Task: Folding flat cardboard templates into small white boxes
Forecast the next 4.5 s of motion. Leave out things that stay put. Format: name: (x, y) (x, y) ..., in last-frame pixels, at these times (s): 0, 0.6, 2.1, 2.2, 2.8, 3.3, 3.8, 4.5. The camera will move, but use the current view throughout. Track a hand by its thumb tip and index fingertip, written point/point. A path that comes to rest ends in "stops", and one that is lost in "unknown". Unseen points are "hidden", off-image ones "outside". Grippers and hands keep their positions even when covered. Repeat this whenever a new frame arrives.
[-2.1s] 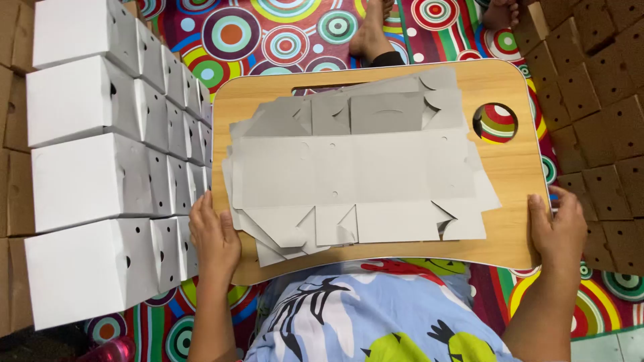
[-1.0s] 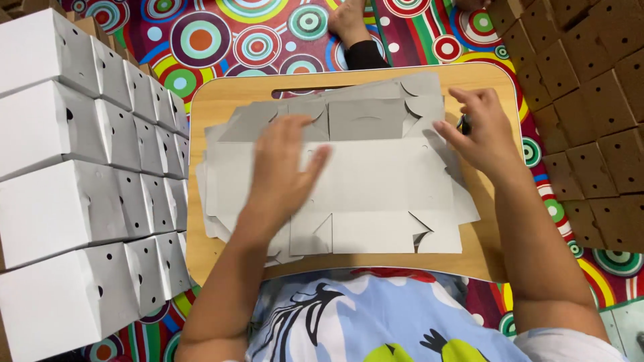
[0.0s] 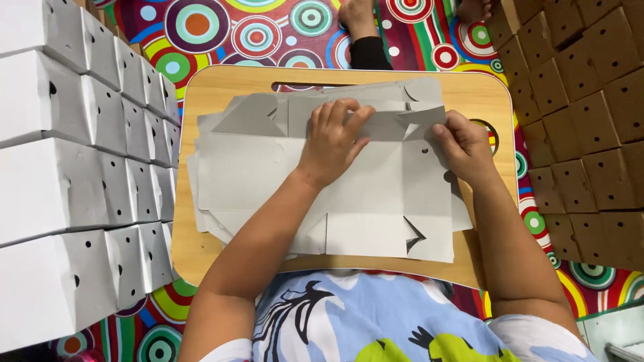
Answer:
left hand: (365, 141)/(369, 113) (362, 133)/(354, 104) (383, 159)/(365, 97) (383, 156)/(361, 93) (360, 134)/(359, 135) (361, 134)/(358, 130) (355, 137)/(357, 127) (358, 140)/(358, 132)
right hand: (437, 126)/(434, 132) (435, 128)/(427, 115) (447, 103)/(391, 119) (448, 101)/(386, 117) (419, 114)/(425, 114) (377, 124)/(386, 132) (383, 114)/(387, 127) (378, 126)/(385, 137)

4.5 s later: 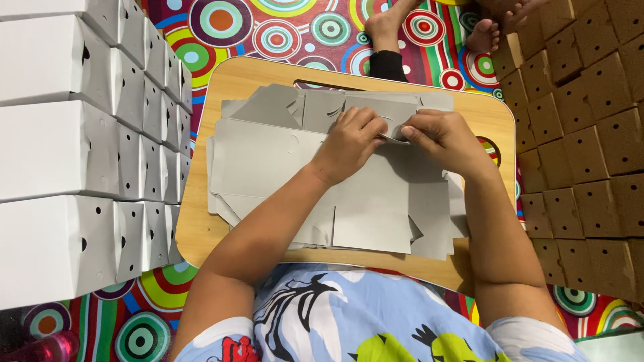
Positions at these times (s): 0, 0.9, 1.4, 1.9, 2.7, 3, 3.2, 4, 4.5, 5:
wooden lap table: (352, 171) (352, 171) (352, 171) (369, 174) (361, 167) (356, 153) (362, 163) stops
white cardboard box template: (337, 176) (337, 174) (334, 158) (334, 158) (334, 158) (334, 158) (334, 158) (379, 141) stops
left hand: (380, 142)/(381, 134) (368, 122)/(385, 116) unknown
right hand: (404, 128)/(409, 140) (453, 197)/(427, 176) (447, 193)/(467, 156) (501, 237)/(518, 246) (504, 235)/(510, 241) (500, 223)/(508, 237) (489, 223)/(526, 201) (459, 151)/(456, 155) (423, 159)/(438, 158) (400, 171)/(405, 166)

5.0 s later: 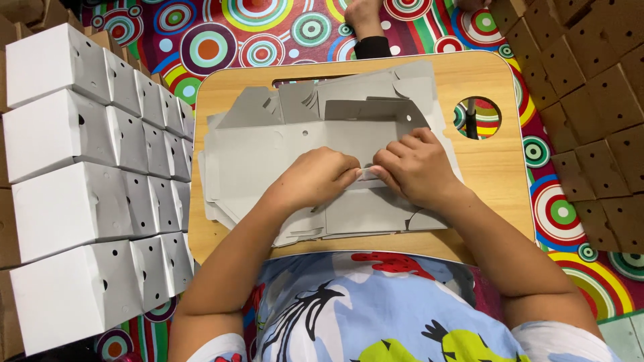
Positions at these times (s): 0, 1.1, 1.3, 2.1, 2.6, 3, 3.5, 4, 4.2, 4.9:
white cardboard box template: (327, 146) (325, 108) (338, 107) (347, 107) (322, 135) (327, 142) (330, 148) (333, 153) (332, 153) (339, 152)
left hand: (354, 172)/(349, 178) (337, 134)/(329, 122) (350, 133)/(344, 117) (366, 165)/(360, 129) (315, 198)/(296, 167) (292, 197)/(225, 138) (310, 191)/(285, 137) (322, 187)/(309, 137) (315, 186)/(303, 136) (334, 183)/(321, 137)
right hand: (373, 167)/(381, 159) (369, 122)/(379, 132) (367, 129)/(377, 138) (358, 143)/(371, 143) (423, 202)/(445, 62) (338, 195)/(329, 117) (349, 135)/(348, 123) (357, 155)/(342, 144) (368, 178)/(355, 163) (354, 140)/(344, 97)

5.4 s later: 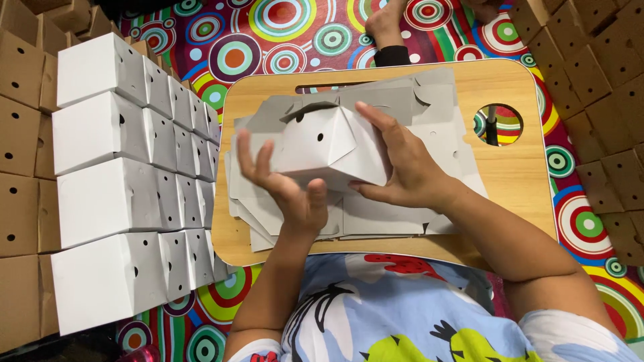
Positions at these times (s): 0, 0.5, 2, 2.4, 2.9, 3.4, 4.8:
white cardboard box template: (330, 146) (319, 159) (327, 161) (329, 160) (328, 158) (330, 160) (325, 156)
left hand: (321, 187)/(266, 143) (341, 204)/(289, 143) (338, 181)/(293, 134) (343, 181)/(299, 133) (334, 176)/(295, 129) (316, 162)/(289, 123) (303, 147)/(282, 116)
right hand: (355, 185)/(365, 108) (397, 181)/(352, 136) (371, 166)/(347, 127) (364, 153)/(345, 120) (376, 147)/(349, 114) (370, 158)/(343, 115) (378, 169)/(343, 120)

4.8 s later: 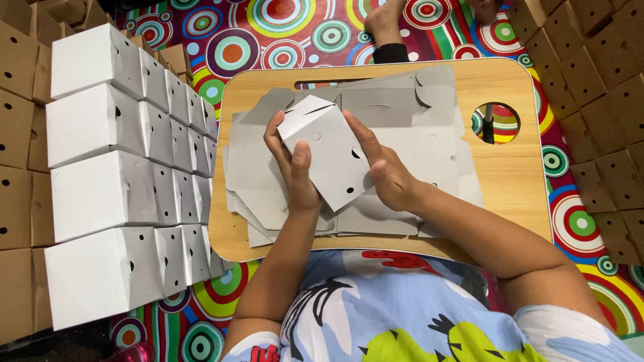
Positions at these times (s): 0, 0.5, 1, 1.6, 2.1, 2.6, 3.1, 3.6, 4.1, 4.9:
white cardboard box template: (327, 153) (325, 152) (332, 150) (332, 150) (319, 139) (315, 131) (315, 131) (316, 130) (318, 129) (328, 136)
left hand: (306, 143)/(283, 112) (296, 136)/(290, 107) (306, 134)/(297, 106) (305, 136)/(298, 106) (307, 155)/(305, 118) (341, 152)/(337, 123) (335, 143)/(337, 132) (335, 143)/(337, 136) (341, 144)/(342, 136) (334, 198)/(336, 149)
right hand: (380, 167)/(345, 117) (360, 153)/(340, 113) (368, 147)/(349, 109) (374, 145)/(351, 107) (357, 157)/(338, 135) (361, 146)/(335, 127) (364, 148)/(345, 135) (360, 151)/(346, 141) (359, 147)/(344, 132) (343, 199)/(354, 123)

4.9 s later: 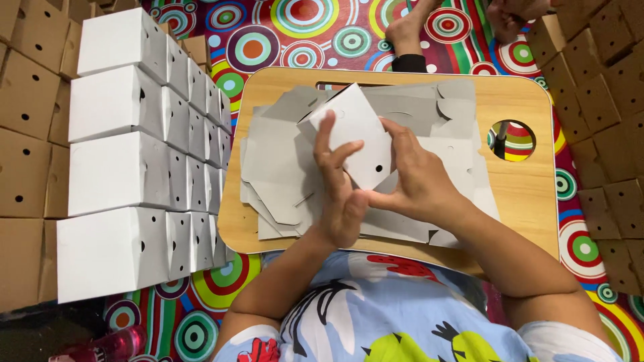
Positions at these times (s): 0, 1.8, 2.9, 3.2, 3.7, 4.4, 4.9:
white cardboard box template: (349, 136) (113, 55) stops
white cardboard box template: (362, 166) (362, 166) (356, 169) (354, 171) (349, 168) stops
left hand: (360, 194)/(365, 146) (295, 53)/(286, 22) (399, 127)/(385, 133) (396, 126)/(381, 132) (402, 132)/(395, 128) (388, 123)/(397, 107) (379, 270)/(388, 196)
right hand: (361, 198)/(379, 125) (456, 117)/(460, 89) (462, 125)/(490, 90) (471, 123)/(496, 87) (435, 129)/(434, 128) (455, 150)/(423, 129) (435, 196)/(440, 192)

